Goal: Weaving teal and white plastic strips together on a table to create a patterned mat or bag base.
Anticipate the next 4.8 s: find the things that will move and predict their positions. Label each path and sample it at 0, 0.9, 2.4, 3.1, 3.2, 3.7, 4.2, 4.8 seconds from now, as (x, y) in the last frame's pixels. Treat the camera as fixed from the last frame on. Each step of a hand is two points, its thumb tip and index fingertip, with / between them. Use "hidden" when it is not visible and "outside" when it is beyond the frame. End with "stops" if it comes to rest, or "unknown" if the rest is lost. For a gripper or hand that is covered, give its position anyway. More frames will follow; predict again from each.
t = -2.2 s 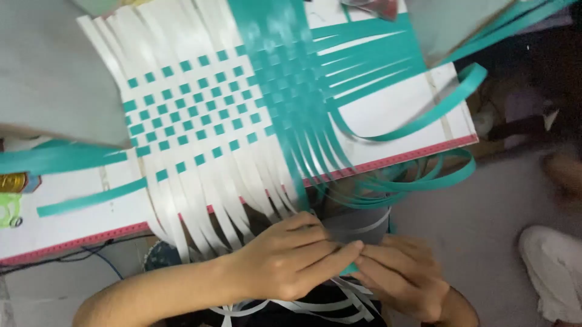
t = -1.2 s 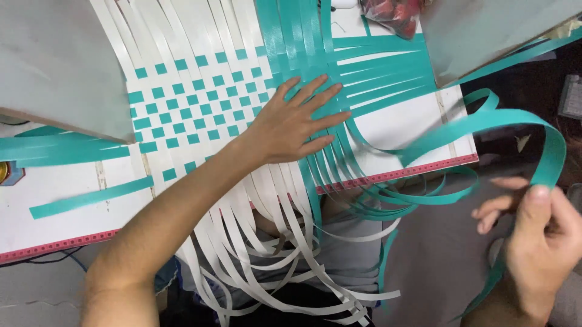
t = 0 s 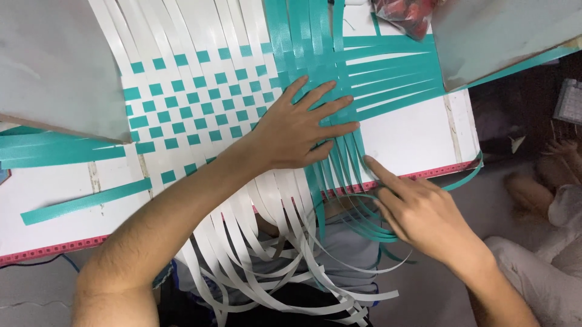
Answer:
teal plastic strip: (387, 227) (384, 234) (385, 235) (383, 235) (384, 235) (381, 195) (452, 163) (506, 176)
teal plastic strip: (362, 156) (358, 143) (360, 142) (359, 141) (361, 142) (364, 155) stops
left hand: (337, 144)/(358, 126) (345, 107)/(355, 81) (348, 119)/(353, 82) (335, 120)/(355, 105) (340, 122)/(354, 106) (364, 132)/(352, 102) stops
right hand: (380, 198)/(396, 207) (365, 187)/(382, 194) (367, 184)/(386, 190) (369, 187)/(385, 189) (373, 189)/(389, 193) (387, 206)/(366, 209) (462, 182)/(432, 186) (520, 186)/(499, 167)

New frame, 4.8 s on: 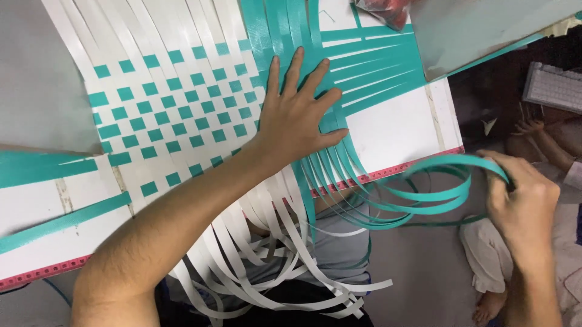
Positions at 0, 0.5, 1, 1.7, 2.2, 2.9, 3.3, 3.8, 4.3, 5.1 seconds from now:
teal plastic strip: (486, 164) (513, 147) (486, 141) (501, 99) (495, 69) (499, 78) (525, 57) (499, 115) (487, 144) (514, 109)
left hand: (347, 132)/(337, 98) (347, 133)/(352, 95) stops
right hand: (500, 174)/(480, 155) (533, 171)/(523, 156) (480, 166)/(478, 147) (494, 162)/(494, 116) (490, 144)/(471, 117) (496, 140)/(455, 102) (488, 99)/(446, 87) (437, 160)/(411, 124) (415, 172)/(392, 129) (426, 140)/(414, 101)

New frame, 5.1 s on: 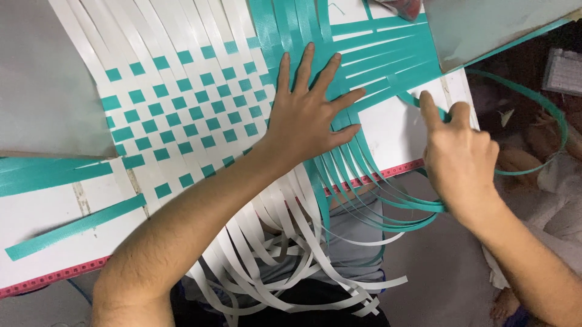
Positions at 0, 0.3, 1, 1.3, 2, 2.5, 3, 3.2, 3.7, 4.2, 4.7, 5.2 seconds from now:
teal plastic strip: (537, 98) (511, 108) (533, 116) (539, 101) (482, 96) (485, 97) (492, 91) (494, 89) (489, 96) (484, 105) (517, 91) (506, 88)
left hand: (362, 126)/(365, 89) (362, 125)/(351, 72) (360, 125)/(355, 71) (360, 126)/(353, 71) (359, 125)/(352, 72) (357, 126)/(351, 72) (357, 120)/(352, 71) (357, 120)/(352, 70) (356, 121)/(372, 86) (356, 120)/(371, 86) (366, 109)/(377, 67) (364, 107)/(375, 67)
right hand: (441, 134)/(429, 94) (409, 147)/(397, 117) (427, 124)/(409, 93) (418, 115)/(401, 80) (392, 102)/(389, 40) (399, 102)/(396, 42) (409, 104)/(389, 53) (398, 105)/(389, 51) (403, 101)/(391, 47) (403, 103)/(420, 27) (433, 88)/(407, 62) (418, 96)/(396, 49)

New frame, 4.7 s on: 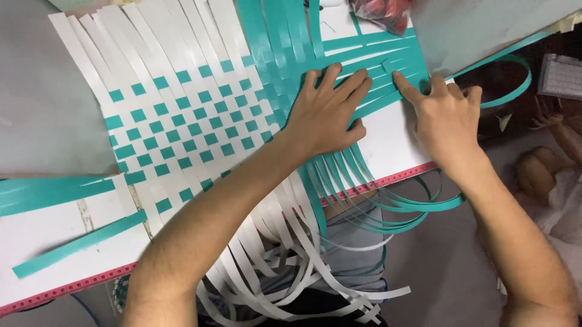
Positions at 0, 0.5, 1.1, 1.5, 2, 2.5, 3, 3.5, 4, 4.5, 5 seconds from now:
teal plastic strip: (505, 98) (494, 95) (486, 86) (487, 82) (477, 88) (477, 102) (475, 103) (469, 108) (461, 125) (467, 127) (454, 129)
left hand: (360, 118)/(368, 78) (357, 116)/(367, 79) (352, 106)/(361, 79) (337, 80)/(336, 74) (336, 79)/(340, 68) (331, 66)/(341, 80) (347, 72)/(331, 73) (338, 75)/(350, 68) (339, 80)/(352, 64) (339, 81)/(352, 63) (344, 82)/(352, 54)
right hand: (424, 96)/(398, 73) (410, 105)/(386, 61) (419, 100)/(375, 72) (416, 101)/(369, 74) (401, 101)/(371, 64) (395, 109)/(368, 79) (409, 106)/(367, 72) (403, 99)/(392, 64) (397, 108)/(401, 94) (413, 109)/(402, 107) (414, 121)/(404, 115)

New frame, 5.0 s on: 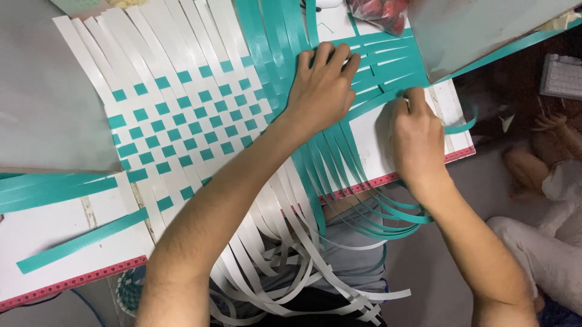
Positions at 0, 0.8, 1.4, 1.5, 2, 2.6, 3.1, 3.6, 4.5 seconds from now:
teal plastic strip: (455, 129) (454, 151) (458, 134) (459, 136) (448, 113) (446, 116) (447, 112) (446, 115) (442, 128)
left hand: (345, 83)/(352, 55) (348, 82)/(350, 57) (342, 78)/(348, 52) (343, 80)/(347, 53) (334, 74)/(340, 48) (320, 48)/(318, 43) (312, 49)/(331, 40) (317, 50)/(331, 38) (317, 53)/(331, 40)
right hand: (415, 121)/(404, 115) (394, 129)/(395, 96) (414, 127)/(395, 98) (416, 127)/(393, 97) (363, 74)/(352, 50) (365, 75)/(339, 56) (371, 66)/(352, 55) (373, 64)/(350, 50) (365, 64)/(354, 43)

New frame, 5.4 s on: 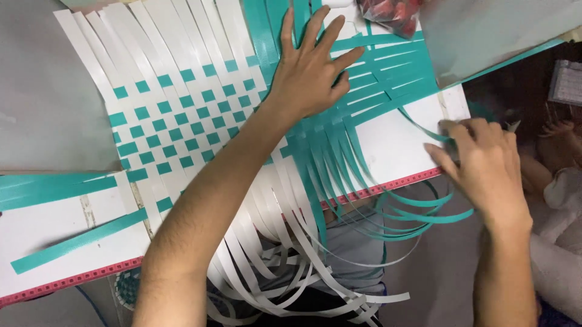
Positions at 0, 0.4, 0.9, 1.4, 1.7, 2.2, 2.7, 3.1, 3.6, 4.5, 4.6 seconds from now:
teal plastic strip: (435, 135) (414, 131) (383, 128) (391, 155) (390, 158) (381, 155) (374, 153) (378, 158) (385, 166) (380, 171) (380, 161)
left hand: (350, 69)/(363, 49) (315, 39)/(335, 32) (301, 46)/(325, 29) (322, 62)/(327, 40) (325, 63)/(326, 39) (330, 71)/(344, 41) (331, 68)/(352, 51) (343, 79)/(341, 59) (360, 89)/(336, 52) (351, 96)/(330, 58) (352, 96)/(331, 59)
right hand: (431, 150)/(444, 127) (426, 131)/(414, 114) (400, 164)/(389, 114) (410, 181)/(406, 151) (414, 193)/(398, 153) (425, 191)/(388, 145) (416, 178)/(376, 140) (376, 185)/(382, 149) (397, 189)/(396, 159) (400, 176)/(393, 182) (406, 159)/(404, 164)

